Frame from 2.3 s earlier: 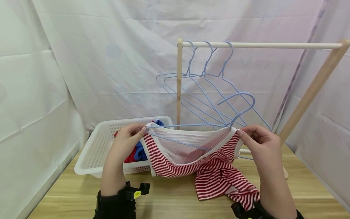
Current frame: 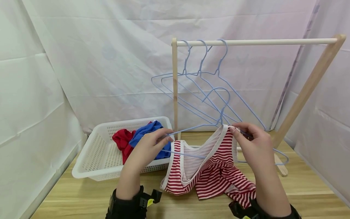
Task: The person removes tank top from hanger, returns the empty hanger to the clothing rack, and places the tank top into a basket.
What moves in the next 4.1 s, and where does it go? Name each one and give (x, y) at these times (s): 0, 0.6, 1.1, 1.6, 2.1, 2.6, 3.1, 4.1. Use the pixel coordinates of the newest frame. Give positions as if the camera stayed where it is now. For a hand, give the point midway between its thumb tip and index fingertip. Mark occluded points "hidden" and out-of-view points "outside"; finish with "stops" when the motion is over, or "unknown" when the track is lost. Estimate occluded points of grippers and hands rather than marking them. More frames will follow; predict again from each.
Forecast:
light blue wire hanger: (219, 134) (218, 130) (210, 126) (197, 121) (182, 115) (172, 112) stops
left hand: (172, 137) (157, 132) (146, 124) (132, 123) (115, 122) (105, 123) stops
right hand: (233, 129) (234, 128) (229, 129) (230, 129) (232, 129) (236, 128) (242, 131) (239, 134)

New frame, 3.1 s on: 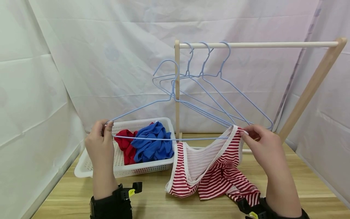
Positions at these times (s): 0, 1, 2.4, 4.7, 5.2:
red and white striped tank top: (212, 169) (213, 174) (213, 178) stops
light blue wire hanger: (171, 113) (174, 114) (202, 113) hidden (269, 92)
left hand: (108, 123) (108, 123) (129, 125) (149, 128) (149, 128)
right hand: (244, 132) (241, 135) (278, 133) unknown

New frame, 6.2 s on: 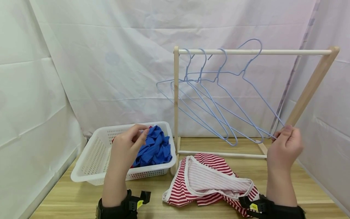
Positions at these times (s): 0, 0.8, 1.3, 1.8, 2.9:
light blue wire hanger: (240, 93) (230, 100) (232, 99) (235, 99) (235, 99)
left hand: (147, 132) (148, 132) (148, 131) (148, 131) (162, 136)
right hand: (287, 129) (281, 130) (283, 130) (288, 123) (236, 140)

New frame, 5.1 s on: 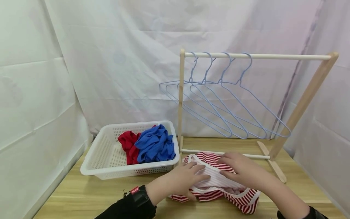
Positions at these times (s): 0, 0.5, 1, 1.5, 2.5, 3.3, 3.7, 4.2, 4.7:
red and white striped tank top: (214, 182) (216, 182) (215, 183) (213, 187) (211, 178) (199, 162) (186, 148) (156, 133) (134, 132)
left hand: (205, 190) (206, 189) (206, 188) (201, 188) (197, 166) (183, 145) (167, 136) (132, 125) (107, 125)
right hand: (220, 169) (222, 170) (224, 172) (225, 174) (232, 170) (229, 166) (225, 162) stops

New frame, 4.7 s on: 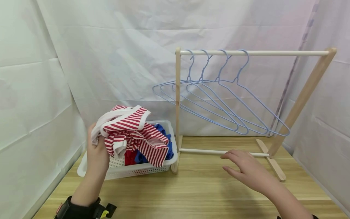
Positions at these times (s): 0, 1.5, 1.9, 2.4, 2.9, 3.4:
red and white striped tank top: (130, 133) (125, 143) (124, 147) stops
left hand: (103, 126) (110, 136) (119, 139) (129, 149) (130, 150) (131, 147)
right hand: (222, 164) (209, 159) (206, 161) (208, 163) (210, 164) (212, 161)

